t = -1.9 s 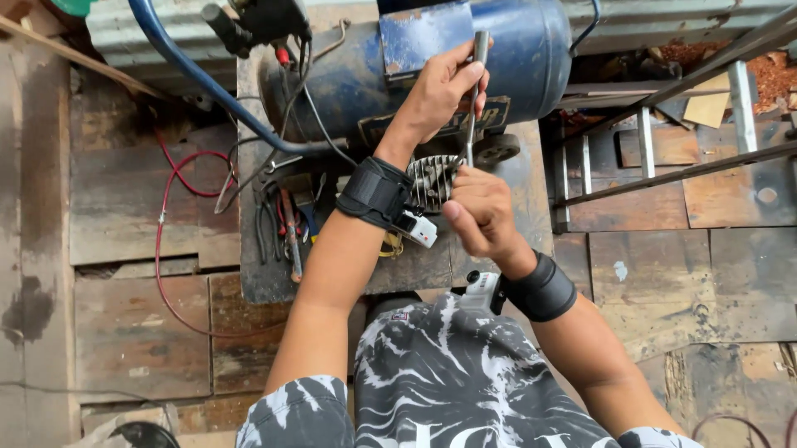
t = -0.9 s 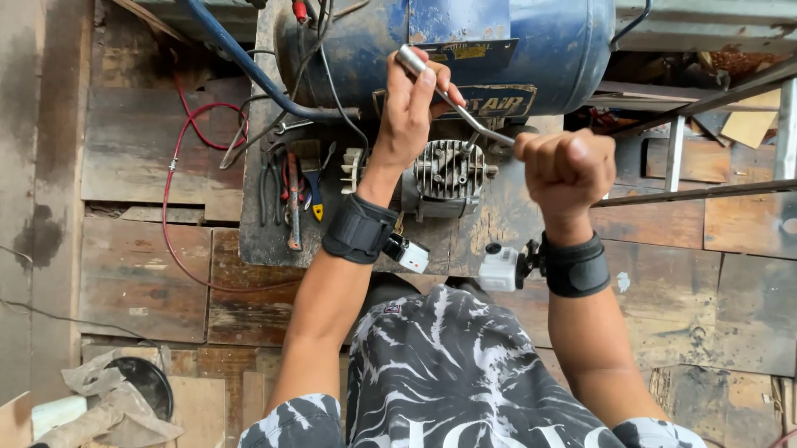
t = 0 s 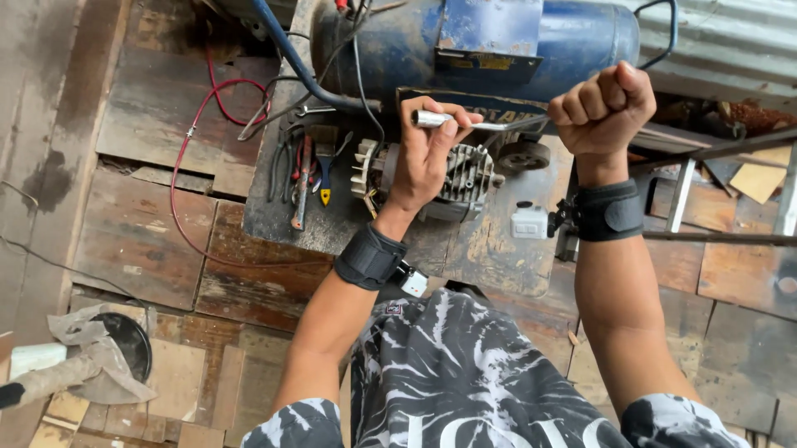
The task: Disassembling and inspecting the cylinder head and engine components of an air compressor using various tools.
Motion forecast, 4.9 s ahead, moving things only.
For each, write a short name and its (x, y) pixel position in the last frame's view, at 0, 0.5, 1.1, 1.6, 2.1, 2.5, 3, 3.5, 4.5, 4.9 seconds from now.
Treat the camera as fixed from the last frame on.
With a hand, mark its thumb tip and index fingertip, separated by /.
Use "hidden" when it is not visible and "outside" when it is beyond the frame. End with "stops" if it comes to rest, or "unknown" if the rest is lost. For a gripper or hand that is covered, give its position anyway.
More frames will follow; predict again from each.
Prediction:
Y-shaped metal socket wrench: (504, 127) (507, 123) (491, 134) (480, 133) (483, 119) (464, 117) (466, 115) (465, 112) (480, 126) (480, 116)
left hand: (450, 124)/(444, 114) (453, 138)/(443, 130) (458, 151)/(445, 141) (421, 143)/(426, 139) (472, 56)/(469, 31) (480, 13)/(490, 19) (444, 9)/(455, 35) (423, 17)/(437, 37) (413, 79)/(429, 92) (411, 8)/(414, 59)
right hand: (625, 64)/(618, 111) (615, 40)/(613, 95) (471, 148)/(474, 136) (411, 150)/(416, 148) (434, 161)/(447, 184) (443, 175)/(461, 187) (528, 152)/(529, 181) (557, 139)/(550, 169) (617, 77)/(584, 106) (617, 103)/(580, 152)

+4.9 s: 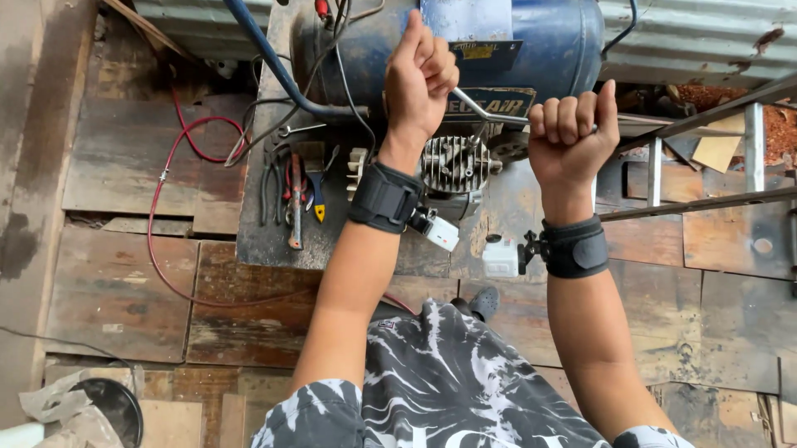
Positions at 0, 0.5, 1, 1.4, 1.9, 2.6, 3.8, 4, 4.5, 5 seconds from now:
Y-shaped metal socket wrench: (486, 115) (500, 109) (498, 110) (498, 116) (504, 109) (509, 105) (540, 103) (541, 107) (550, 104) (523, 88)
left hand: (407, 18)/(413, 68) outside/(435, 53) (422, 44)/(424, 96) (453, 102)/(454, 145) (446, 102)/(454, 143) (480, 143)/(483, 153) (489, 177)/(477, 134) (490, 181)/(479, 136) (491, 179)/(478, 135) (495, 168)/(488, 126)
right hand: (615, 85)/(587, 136) (632, 98)/(599, 145) (632, 44)/(606, 98) (618, 1)/(604, 62) (515, 112)/(519, 84) (495, 127)/(496, 111) (507, 119)/(512, 129) (511, 118)/(514, 127) (518, 123)/(523, 125) (498, 108)/(505, 119)

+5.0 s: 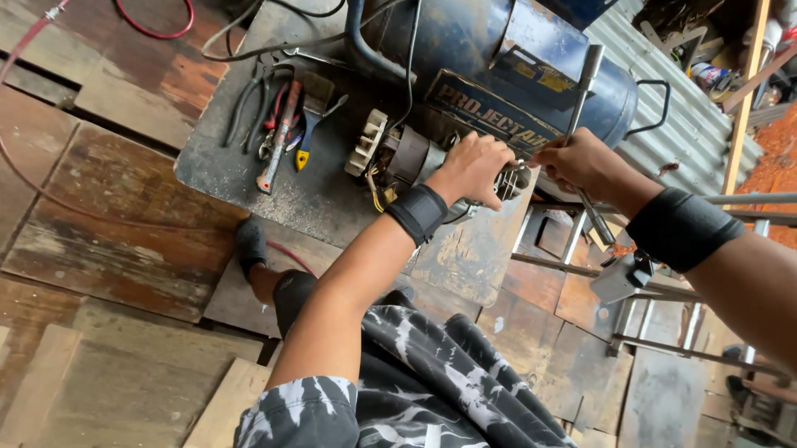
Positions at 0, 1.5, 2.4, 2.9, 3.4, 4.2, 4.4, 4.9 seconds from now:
Y-shaped metal socket wrench: (567, 152) (591, 156) (568, 156) (596, 166) (581, 178) (555, 185) stops
left hand: (499, 204)/(509, 164) (507, 212)/(519, 167) (525, 186)/(521, 165) (522, 189)/(515, 175) (521, 190)/(518, 176) (504, 203)/(494, 196) (507, 209)/(508, 196) (508, 211)/(511, 195)
right hand: (538, 157)/(535, 168) (551, 165)/(542, 179) (537, 171)/(538, 161) (559, 164)/(579, 147) (570, 159)/(551, 192) (534, 164)/(529, 179) (537, 176)/(539, 190) (537, 178)/(540, 194)

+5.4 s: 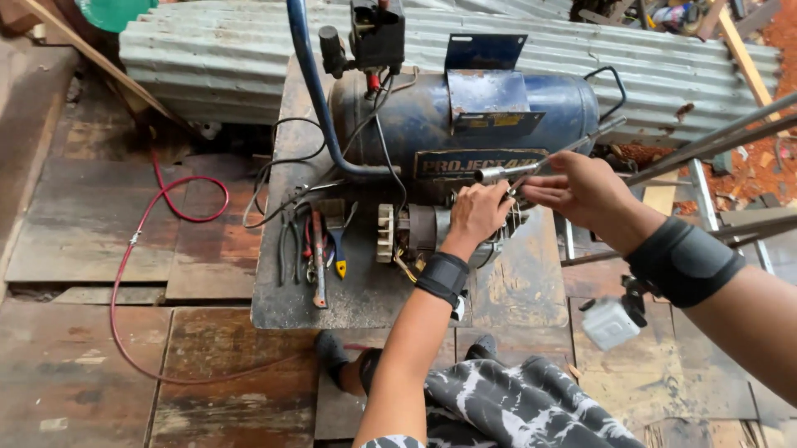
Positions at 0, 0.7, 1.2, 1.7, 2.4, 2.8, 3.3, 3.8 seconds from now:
Y-shaped metal socket wrench: (550, 162) (558, 171) (544, 155) (560, 173) (545, 164) (572, 174) (636, 150) (633, 205)
left hand: (513, 201)/(505, 193) (515, 207)/(508, 195) (520, 198)/(512, 190) (517, 206)/(506, 189) (525, 217)/(507, 182) (528, 213)/(507, 184) (516, 191)/(511, 188) (506, 194)/(501, 195)
right hand: (554, 158)/(544, 167) (546, 164)/(533, 170) (519, 150)/(523, 161) (542, 168)/(546, 185) (528, 170)/(547, 178) (540, 186)/(553, 183) (611, 161)/(616, 171) (624, 202)/(627, 202)

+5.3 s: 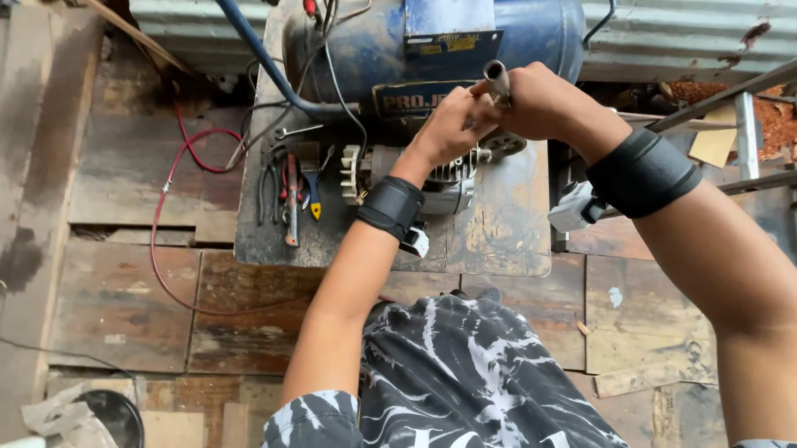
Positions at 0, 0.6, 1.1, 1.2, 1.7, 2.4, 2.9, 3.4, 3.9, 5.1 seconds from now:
Y-shaped metal socket wrench: (501, 95) (509, 85) (499, 92) (504, 92) (493, 93) (520, 72) (536, 71) (529, 85) (535, 91) (516, 105)
left hand: (490, 123)/(496, 114) (462, 172)/(454, 116) (462, 175)/(455, 118) (463, 174)/(456, 119) (463, 173)/(455, 124) (465, 159)/(448, 114) (466, 152)/(452, 112) (474, 165)/(462, 124) (475, 158)/(457, 112) (456, 152)/(450, 112)
right hand: (483, 110)/(478, 94) (493, 106)/(507, 97) (491, 103)/(505, 98) (494, 104)/(509, 99) (481, 108)/(495, 104) (497, 101)/(499, 105) (506, 108)/(513, 116) (505, 112)/(512, 115) (520, 106)/(511, 109) (498, 115)/(507, 114)

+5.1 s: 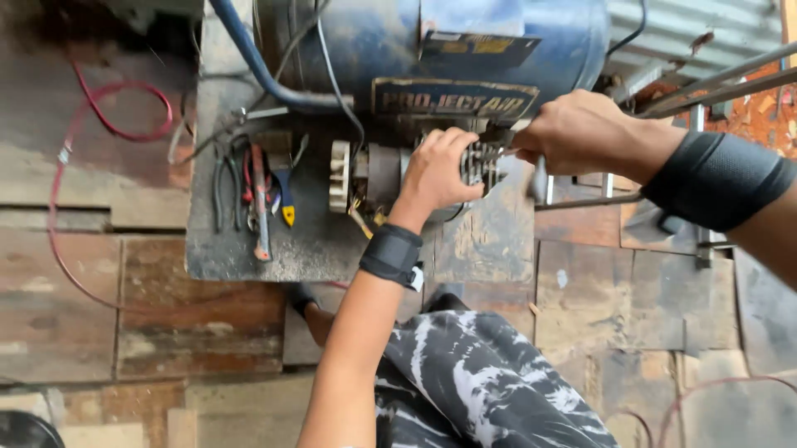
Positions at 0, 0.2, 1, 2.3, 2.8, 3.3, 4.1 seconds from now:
Y-shaped metal socket wrench: (554, 139) (598, 121) (649, 62) (603, 94) (507, 182) (574, 87) (516, 78)
left hand: (479, 180)/(475, 135) (475, 177)/(471, 129) (589, 195)/(626, 131) (504, 128)/(508, 100) (484, 103)/(503, 75) (484, 130)/(489, 108) (459, 146)/(456, 119)
right hand: (533, 147)/(541, 146) (547, 140)/(545, 138) (701, 10)/outside (644, 60)/(615, 97) (507, 190)/(527, 190) (545, 71)/(551, 93) (490, 61)/(503, 81)

